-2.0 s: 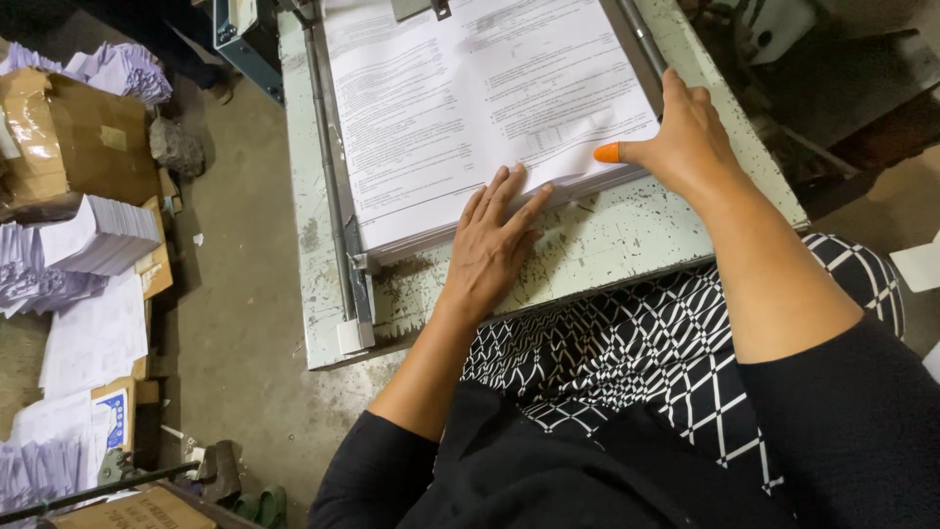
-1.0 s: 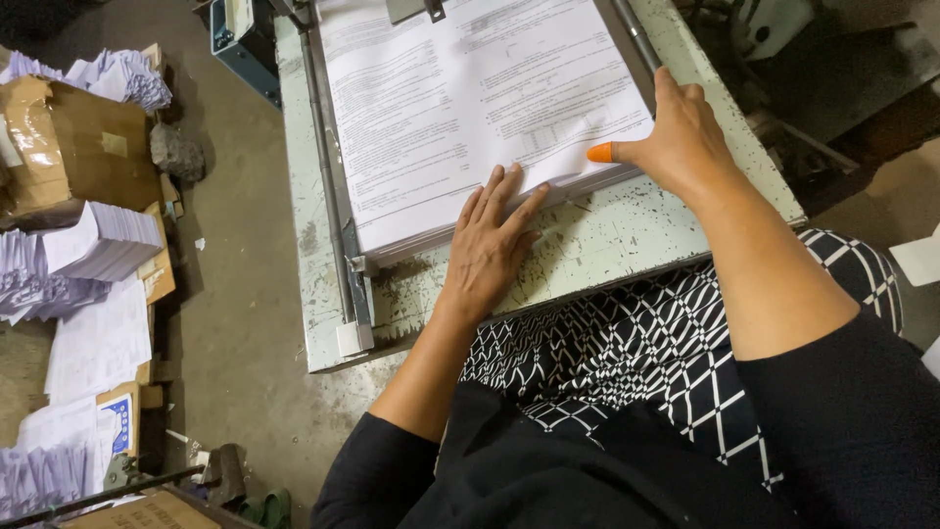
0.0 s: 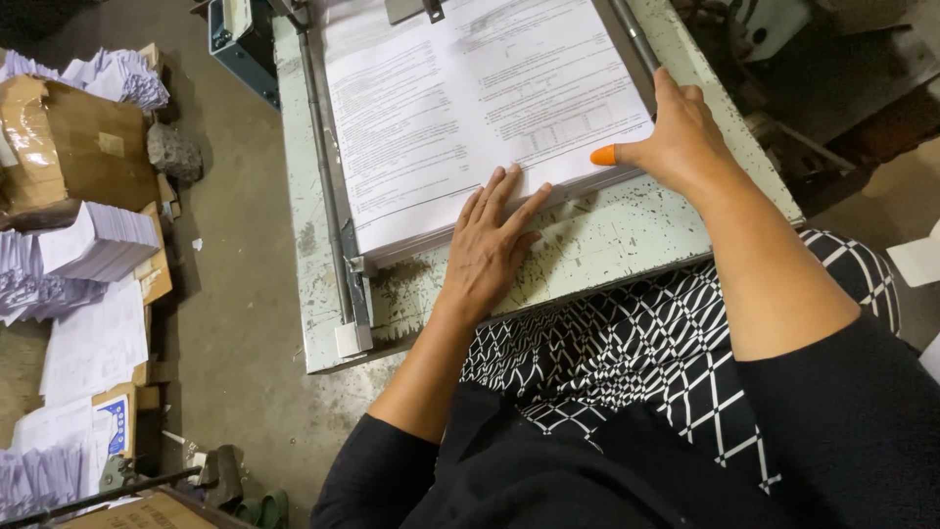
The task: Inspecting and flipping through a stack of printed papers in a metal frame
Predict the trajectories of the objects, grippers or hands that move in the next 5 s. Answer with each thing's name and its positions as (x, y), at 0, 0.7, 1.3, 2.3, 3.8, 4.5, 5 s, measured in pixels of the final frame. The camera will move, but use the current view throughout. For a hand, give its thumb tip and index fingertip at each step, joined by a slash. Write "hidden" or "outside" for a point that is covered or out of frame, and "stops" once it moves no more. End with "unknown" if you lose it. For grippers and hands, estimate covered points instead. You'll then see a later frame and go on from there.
right hand: (592, 158)/(667, 66) (589, 156)/(665, 66) (588, 159)/(665, 67) (590, 157)/(669, 66) (584, 161)/(658, 70) (584, 160)/(647, 80) (592, 158)/(648, 80)

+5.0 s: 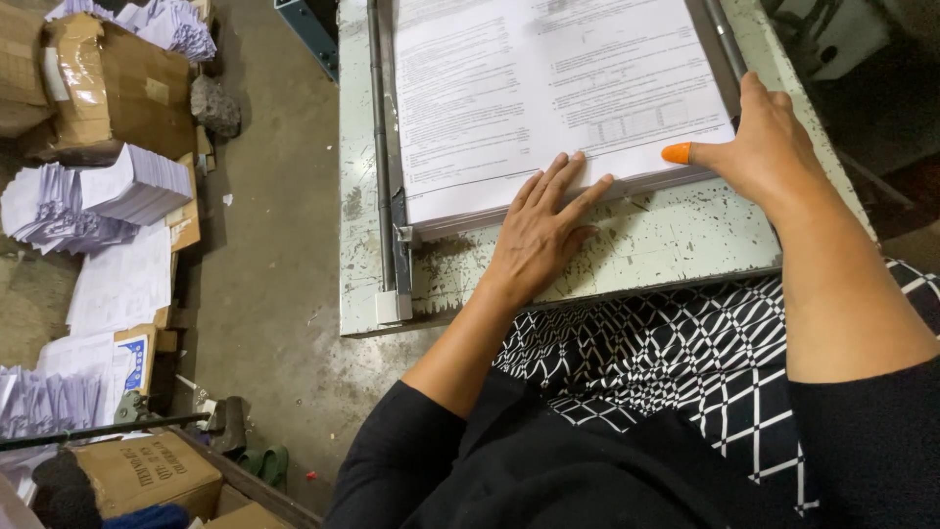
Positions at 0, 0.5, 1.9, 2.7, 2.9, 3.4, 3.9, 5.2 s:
right hand: (667, 154)/(739, 79) (664, 151)/(756, 69) (670, 149)/(760, 71) stops

